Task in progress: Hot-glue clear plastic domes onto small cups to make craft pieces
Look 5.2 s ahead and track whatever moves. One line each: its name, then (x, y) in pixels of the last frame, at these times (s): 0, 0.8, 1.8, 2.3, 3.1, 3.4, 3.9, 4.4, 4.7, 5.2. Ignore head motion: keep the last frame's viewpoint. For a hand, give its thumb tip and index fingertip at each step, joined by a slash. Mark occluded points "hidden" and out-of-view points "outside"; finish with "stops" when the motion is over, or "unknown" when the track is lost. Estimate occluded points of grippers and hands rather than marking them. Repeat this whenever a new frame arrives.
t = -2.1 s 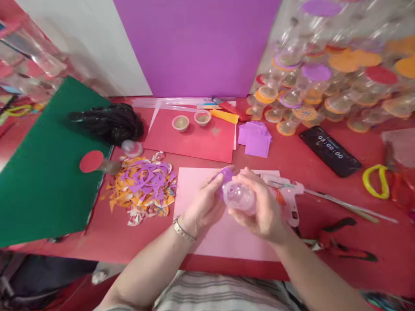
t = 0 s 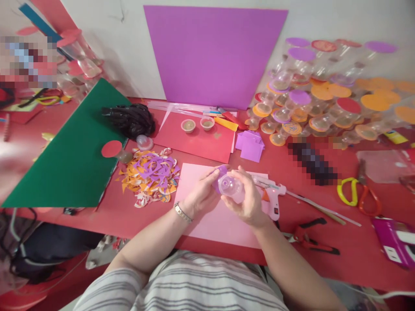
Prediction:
clear plastic dome-and-cup piece with purple base: (229, 185) (228, 181) (227, 175) (212, 172) (204, 162) (202, 164) (208, 167) (209, 167) (210, 168) (213, 171)
red and black handled snips: (305, 238) (305, 238) (365, 251) (263, 189) (229, 189) (229, 188) (229, 190) (229, 191) (230, 191) (232, 193)
left hand: (224, 170)/(227, 169) (230, 171)/(231, 169) (222, 175)/(226, 168) (223, 184)/(214, 167) (215, 172)/(209, 156) (216, 170)/(208, 156) (218, 174)/(209, 159) (218, 175)/(209, 160) (220, 176)/(211, 160) (223, 181)/(217, 166)
right hand: (222, 195)/(233, 172) (316, 230)/(311, 209) (347, 261)/(334, 234) (256, 205)/(245, 195) (222, 204)/(223, 204) stops

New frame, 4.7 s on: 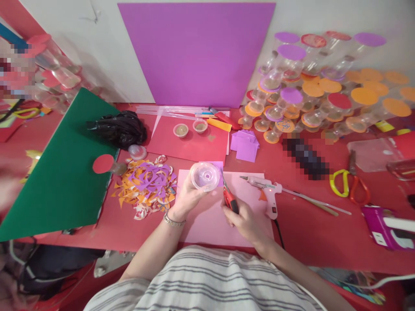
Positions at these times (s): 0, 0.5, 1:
left hand: (217, 185)/(207, 168) (220, 189)/(213, 173) (222, 190)/(215, 174)

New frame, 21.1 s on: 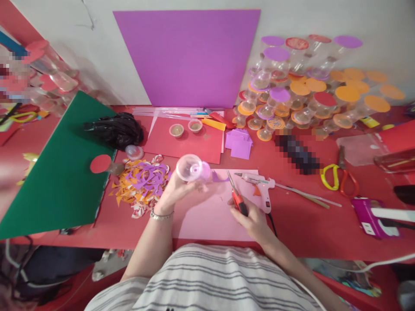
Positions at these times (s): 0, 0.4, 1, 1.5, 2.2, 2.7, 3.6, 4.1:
clear plastic dome-and-cup piece with purple base: (193, 169) (195, 197) (200, 205) stops
red and black handled snips: (237, 199) (234, 221) stops
left hand: (205, 179)/(199, 165) (199, 202)/(198, 191) (195, 206)/(204, 194) (194, 179)/(200, 175) (206, 180)/(209, 176) (214, 180)/(217, 181) (150, 183)/(145, 173) (214, 202)/(206, 158)
right hand: (231, 208)/(230, 207) (239, 228)/(234, 210) (289, 181)/(287, 169) (310, 173)/(309, 159) (319, 171)/(327, 155) (316, 168)/(316, 157) unknown

